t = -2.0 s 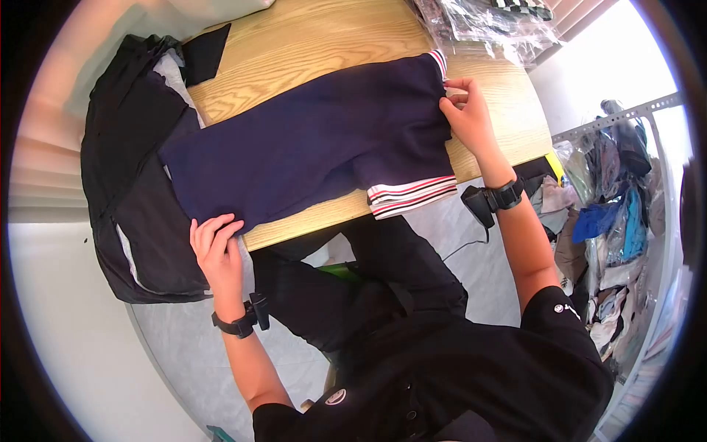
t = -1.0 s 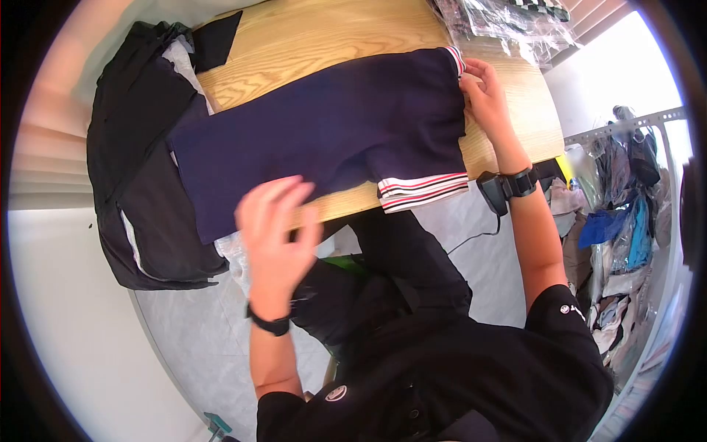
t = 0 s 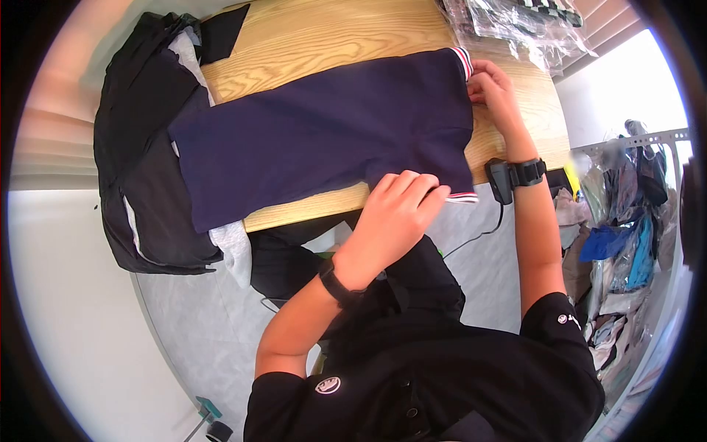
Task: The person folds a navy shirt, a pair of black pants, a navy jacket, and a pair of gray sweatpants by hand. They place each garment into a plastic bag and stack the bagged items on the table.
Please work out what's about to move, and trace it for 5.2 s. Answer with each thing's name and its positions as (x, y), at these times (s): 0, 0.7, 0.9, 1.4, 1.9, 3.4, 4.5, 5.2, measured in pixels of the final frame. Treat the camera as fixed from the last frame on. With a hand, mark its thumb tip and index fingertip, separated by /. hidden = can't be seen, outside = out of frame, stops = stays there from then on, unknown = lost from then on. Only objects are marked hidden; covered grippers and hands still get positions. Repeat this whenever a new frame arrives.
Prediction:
navy shirt with striped trim: (331, 130) (331, 135) (329, 134) (346, 131) (342, 133) (360, 131) (319, 175) (362, 178)
left hand: (428, 202)/(444, 187) (406, 214)/(416, 196) (386, 194)/(383, 170) (321, 177)/(297, 151) (286, 178)/(249, 153) (223, 181)/(217, 184) (273, 287)/(259, 256) (414, 305)/(423, 277)
right hand: (470, 71)/(469, 63) (456, 72)/(466, 62) (463, 76)/(471, 60) (450, 107)/(456, 60) (415, 115)/(430, 74) (485, 168)/(489, 157) (419, 128)/(410, 94) (417, 250)/(412, 237)

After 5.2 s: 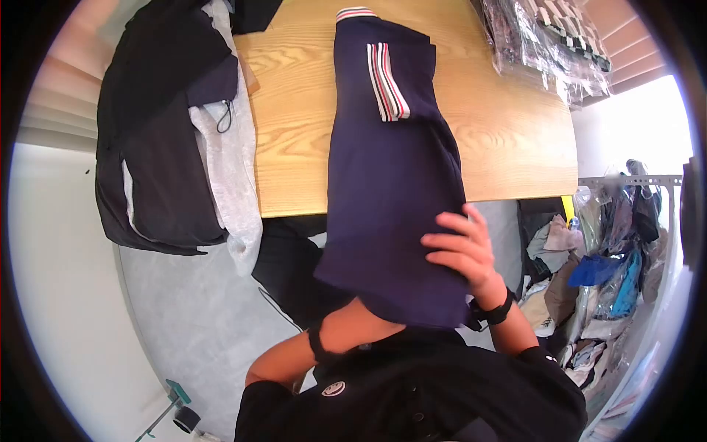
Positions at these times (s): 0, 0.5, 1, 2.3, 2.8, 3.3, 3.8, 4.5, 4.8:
navy shirt with striped trim: (392, 177) (396, 178) (413, 171) (388, 123) stops
clear plastic bag: hidden hidden hidden hidden hidden (672, 243) (676, 265) (323, 121) (336, 128)
left hand: (429, 309)/(442, 282) (352, 269)/(341, 255) (345, 176)/(345, 145) (321, 140)/(316, 133) (331, 146)/(329, 139) (333, 148)/(330, 139) (356, 154)/(335, 131) (367, 217)/(347, 188) (368, 221)/(347, 199)
right hand: (442, 255)/(442, 241) (458, 272)/(457, 264) (493, 170)/(511, 143) (676, 247)/(684, 244) (671, 249)/(677, 247) (667, 252)/(671, 251) (657, 310)/(664, 309) (443, 178)/(410, 149) (448, 212)/(486, 165)

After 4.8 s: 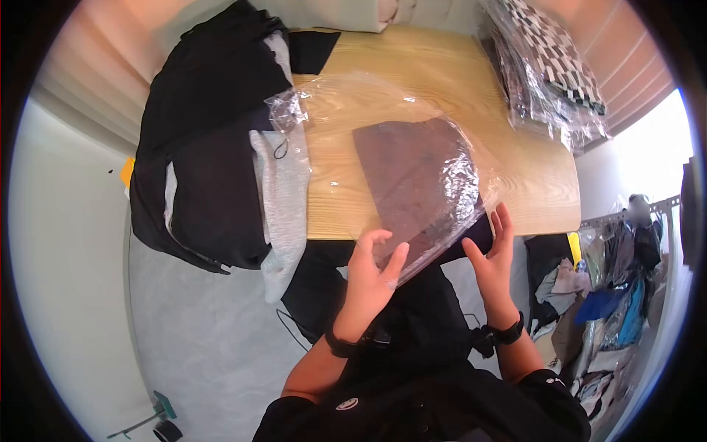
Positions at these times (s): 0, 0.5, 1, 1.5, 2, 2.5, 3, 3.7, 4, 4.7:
navy shirt with striped trim: (420, 190) (449, 256) (486, 294) (469, 287) (446, 269) (436, 255) (436, 218) (418, 167) (422, 169) (423, 160)
clear plastic bag: (387, 166) (394, 174) (416, 170) (406, 163) (419, 150) (432, 167) (439, 187) (419, 189) (419, 188) (426, 192)
left hand: (405, 248)/(387, 228) (464, 314)/(463, 280) (453, 248)/(460, 227) (428, 228)/(430, 221) (416, 207)/(417, 198) (462, 240)/(466, 233) (441, 279)/(445, 274) (410, 293)/(411, 279) (375, 268)/(352, 241) (419, 293)/(402, 242)

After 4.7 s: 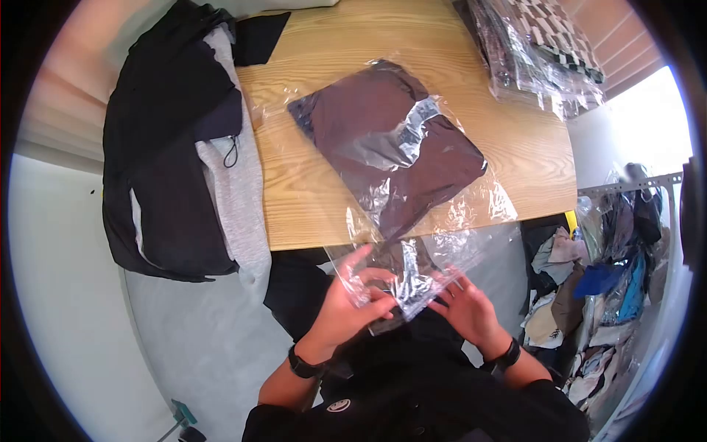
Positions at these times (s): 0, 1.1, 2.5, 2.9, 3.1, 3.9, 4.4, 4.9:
navy shirt with striped trim: (389, 146) outside outside stops
clear plastic bag: (395, 182) outside (542, 29) stops
black pants: (160, 88) (160, 88) (149, 104) (154, 104) (155, 105) (367, 209) (313, 206) (313, 187)
left hand: (392, 302)/(370, 245) (420, 220)/(423, 195) (214, 100)/(213, 78) (213, 90)/(209, 76) (188, 52)/(187, 52) (514, 388)/(523, 361) (167, 221)/(182, 203) (217, 218)/(210, 219)
right hand: (471, 287)/(452, 263) (582, 15)/(575, 16) (471, 202)/(472, 190) (471, 205)/(473, 192) (471, 204)/(473, 193) (488, 193)/(460, 186) (393, 134)/(399, 93) (407, 102)/(415, 73)

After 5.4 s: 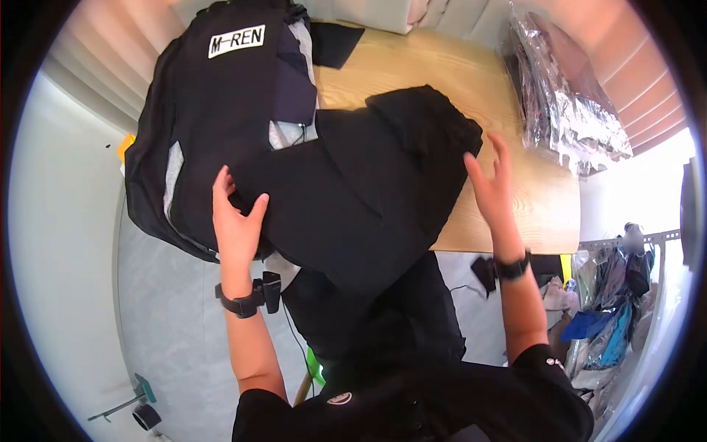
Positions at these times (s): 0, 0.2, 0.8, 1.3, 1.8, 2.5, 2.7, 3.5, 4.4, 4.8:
black pants: (359, 188) (360, 184) (406, 209) (425, 192) (431, 191) (420, 182) stops
left hand: (265, 194)/(230, 166) (268, 180)/(243, 158) (313, 251)/(286, 211) (334, 141)/(335, 131) (417, 224)/(421, 191) (424, 214)/(418, 183) (422, 213)/(414, 182) unknown
right hand: (466, 160)/(485, 136) (431, 277)/(433, 248) (468, 291)/(470, 261) (538, 195)/(528, 159) (496, 203)/(507, 181) (574, 244)/(583, 230) (644, 280)/(651, 272) (657, 306)/(665, 305) (653, 330)/(656, 327) (658, 339)/(660, 338)

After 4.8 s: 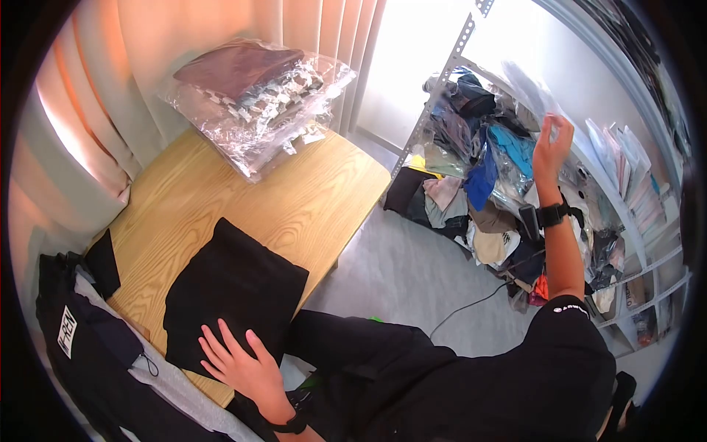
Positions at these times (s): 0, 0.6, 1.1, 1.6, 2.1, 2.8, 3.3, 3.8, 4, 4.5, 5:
black pants: (234, 296) (234, 296) (234, 296) (300, 306) (349, 297) (312, 331) (242, 282) (242, 276) (218, 259) (216, 291) (206, 283)
clear plastic bag: (536, 97) (299, 111) (161, 302) (165, 308) (182, 280) (181, 271) (197, 290) (217, 294) (202, 291) (195, 313) (186, 314)
left hand: (247, 333)/(221, 323) (255, 336)/(223, 326) (291, 362)/(242, 343) (352, 364)/(311, 340) (226, 319)/(215, 307) (206, 325)/(200, 319) (239, 361)/(237, 349) (245, 370)/(213, 353) (248, 376)/(225, 355) (247, 369)/(231, 354) (279, 361)/(271, 347)
right hand: (549, 118)/(551, 114) (379, 204)/(363, 207) (244, 336)/(210, 342) (337, 331)/(318, 328) (388, 298)/(369, 295) (320, 293)/(297, 288) (290, 266)/(266, 263) (271, 299)/(254, 294) (238, 278)/(228, 275) (253, 327)/(242, 318) (226, 288)/(214, 301)

